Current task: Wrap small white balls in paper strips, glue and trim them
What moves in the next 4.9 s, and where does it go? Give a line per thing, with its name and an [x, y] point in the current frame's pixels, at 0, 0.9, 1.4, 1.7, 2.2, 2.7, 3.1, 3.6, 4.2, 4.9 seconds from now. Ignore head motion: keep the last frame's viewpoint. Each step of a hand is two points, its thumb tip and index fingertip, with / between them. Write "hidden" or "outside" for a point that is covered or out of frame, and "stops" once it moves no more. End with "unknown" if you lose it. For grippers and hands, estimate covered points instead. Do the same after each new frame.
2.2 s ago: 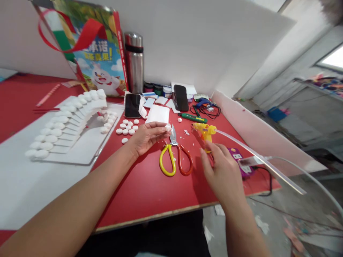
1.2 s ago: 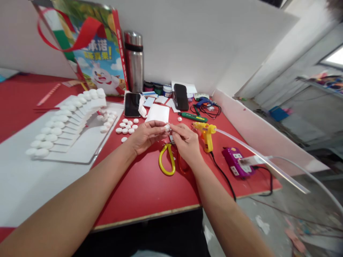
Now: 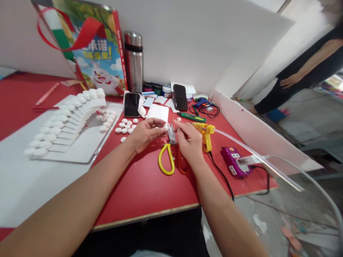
small white paper-wrapped ball: [166, 126] [164, 126] [170, 131] [170, 130] [172, 131] [170, 129] [165, 125] stops
left hand: [167, 129]/[164, 123] [168, 129]/[163, 120] [172, 134]/[173, 122] [173, 134]/[172, 124] [174, 133]/[173, 130] [172, 132]/[174, 125] [166, 127]/[169, 121] [166, 123]/[167, 127] [165, 126]/[166, 123] [165, 128]/[165, 122]
right hand: [179, 130]/[171, 122] [175, 132]/[169, 124] [173, 125]/[172, 134] [173, 127]/[175, 135] [173, 128]/[175, 135] [175, 127]/[173, 132] [176, 125]/[175, 132] [174, 128]/[173, 126] [176, 136]/[178, 135] [172, 156]/[177, 149]

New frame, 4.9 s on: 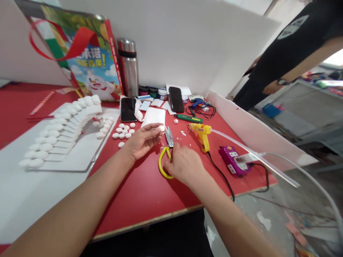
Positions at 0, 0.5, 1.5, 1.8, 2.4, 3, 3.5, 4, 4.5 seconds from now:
small white paper-wrapped ball: [161, 128] [162, 128] [163, 131] [164, 132] [165, 133] [168, 133] stops
scissors with yellow and red handles: [171, 152] [174, 152] [182, 152] [181, 153] [182, 153] [191, 153] [184, 154] [185, 155] [188, 157]
left hand: [162, 131]/[162, 125] [162, 130]/[162, 126] [168, 136]/[168, 132] [167, 137]/[169, 132] [167, 137]/[168, 133] [167, 137]/[167, 130] [170, 137]/[167, 132] stops

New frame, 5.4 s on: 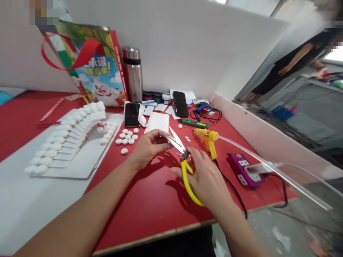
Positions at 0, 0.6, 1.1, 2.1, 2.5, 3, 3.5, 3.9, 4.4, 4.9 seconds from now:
small white paper-wrapped ball: [169, 141] [160, 130] [142, 123] hidden hidden hidden hidden hidden hidden hidden
scissors with yellow and red handles: [188, 163] [180, 151] [179, 160] stops
thin white paper strip: [158, 121] [158, 121] [158, 121] [158, 121] [159, 125] [165, 111] [151, 126] [162, 140] [166, 145] [168, 138]
left hand: [175, 146]/[170, 138] [161, 132]/[159, 126] [145, 125]/[141, 122] [129, 142]/[131, 144] [133, 148]/[137, 148] [141, 140]/[140, 134] [148, 126]/[142, 123] [157, 133]/[153, 130] [156, 132]/[154, 133] [151, 131]/[155, 128]
right hand: [175, 165]/[186, 150] [180, 153]/[186, 150] [164, 128]/[169, 133] [163, 133]/[162, 135] [164, 133]/[163, 135] [173, 120]/[175, 122] [172, 119]/[171, 128] [164, 132]/[167, 133] [164, 137]/[162, 132] [168, 131]/[162, 124]

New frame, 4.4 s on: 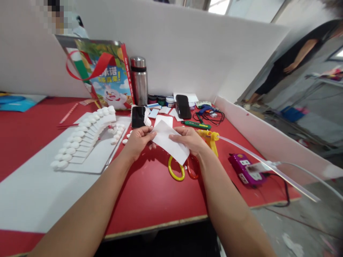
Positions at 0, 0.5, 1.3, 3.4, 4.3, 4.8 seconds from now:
thin white paper strip: [170, 141] [171, 137] [173, 140] [155, 142] [172, 140] [171, 139]
left hand: [161, 133]/[159, 134] [157, 132]/[160, 129] [162, 137]/[164, 136] [153, 135]/[152, 138] [158, 128]/[161, 130] [160, 130]/[161, 128]
right hand: [169, 137]/[167, 133] [172, 131]/[166, 126] [171, 127]/[168, 129] [183, 128]/[183, 127] [167, 131]/[168, 135] [169, 126]/[169, 137]

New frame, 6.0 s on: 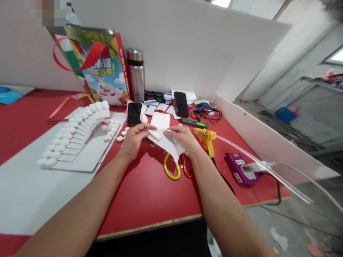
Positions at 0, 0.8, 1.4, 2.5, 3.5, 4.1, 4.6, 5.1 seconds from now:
thin white paper strip: [167, 143] [167, 145] [167, 149] [169, 150] [167, 140] [165, 134] [166, 144] [167, 150]
left hand: [151, 132]/[155, 129] [156, 131]/[155, 133] [153, 131]/[154, 135] [157, 133]/[156, 134] [155, 133]/[155, 131] [146, 130]/[149, 130] [151, 137]/[153, 142] [152, 138]/[153, 141]
right hand: [163, 133]/[163, 134] [162, 133]/[163, 136] [162, 136]/[162, 137] [161, 135]/[164, 138] [165, 139]/[165, 132] [181, 126]/[176, 123] [159, 132]/[158, 142] [156, 140]/[155, 145]

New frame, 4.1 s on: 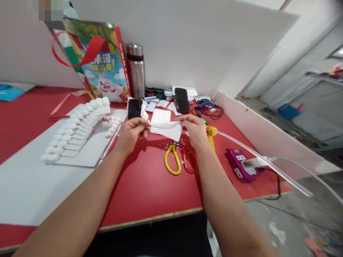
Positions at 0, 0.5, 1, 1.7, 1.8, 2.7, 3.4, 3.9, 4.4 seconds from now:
thin white paper strip: [166, 130] [166, 140] [168, 146] [169, 147] [170, 149] [177, 148] [176, 152] stops
left hand: [147, 126]/[150, 126] [152, 133]/[154, 137] [153, 134]/[154, 137] [158, 127]/[157, 128] [159, 129]/[158, 129] [162, 133]/[160, 131] [163, 132]/[159, 130] [161, 134]/[156, 141] [159, 136]/[156, 141]
right hand: [182, 122]/[177, 119] [160, 128]/[159, 138] [157, 136]/[156, 140] [157, 132]/[158, 138] [154, 132]/[155, 140] [160, 130]/[161, 135] [162, 130]/[164, 133] [161, 136]/[163, 140] [162, 134]/[163, 136]

